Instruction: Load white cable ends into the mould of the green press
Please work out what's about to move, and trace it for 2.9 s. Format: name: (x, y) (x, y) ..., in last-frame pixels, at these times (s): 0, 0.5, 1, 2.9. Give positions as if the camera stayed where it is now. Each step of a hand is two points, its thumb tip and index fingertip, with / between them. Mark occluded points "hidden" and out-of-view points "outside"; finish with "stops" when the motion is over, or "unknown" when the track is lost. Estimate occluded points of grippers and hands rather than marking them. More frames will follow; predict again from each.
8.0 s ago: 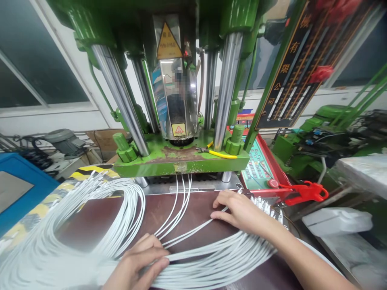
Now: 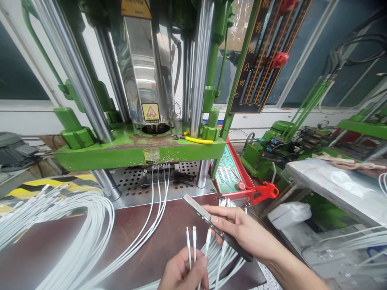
flat metal plug-holder bar: (209, 219) (208, 223) (206, 223) (202, 226)
right hand: (212, 217)/(201, 206) (211, 222)/(198, 211) (211, 226)/(199, 212) (207, 230)/(194, 219)

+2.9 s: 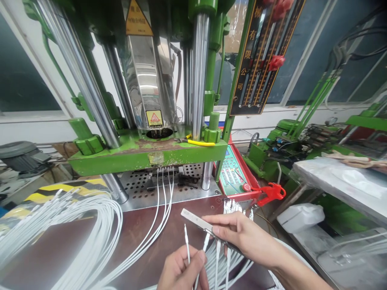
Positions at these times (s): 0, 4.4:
left hand: (206, 248)/(204, 274) (139, 202)/(152, 221)
right hand: (211, 230)/(199, 220) (187, 185)/(184, 196)

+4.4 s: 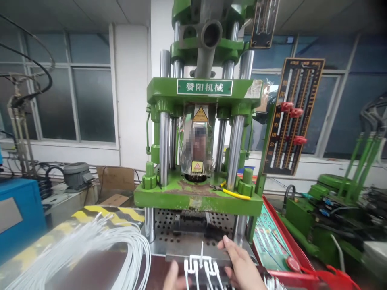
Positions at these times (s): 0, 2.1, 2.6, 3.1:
set of four white cables: (203, 276) outside outside (104, 231)
flat metal plug-holder bar: (198, 260) outside (237, 241) hidden
left hand: (180, 241)/(189, 269) (238, 267)/(235, 284) outside (128, 223)/(142, 231)
right hand: (223, 234)/(219, 248) outside (248, 245)/(243, 250) unknown

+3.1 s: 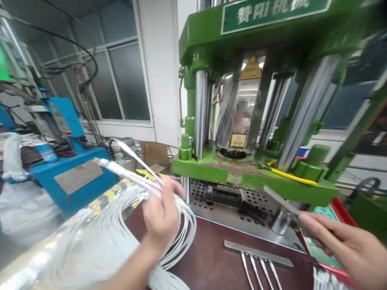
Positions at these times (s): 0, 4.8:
set of four white cables: (261, 275) (231, 229)
left hand: (170, 186)/(181, 195) (222, 196)/(223, 195)

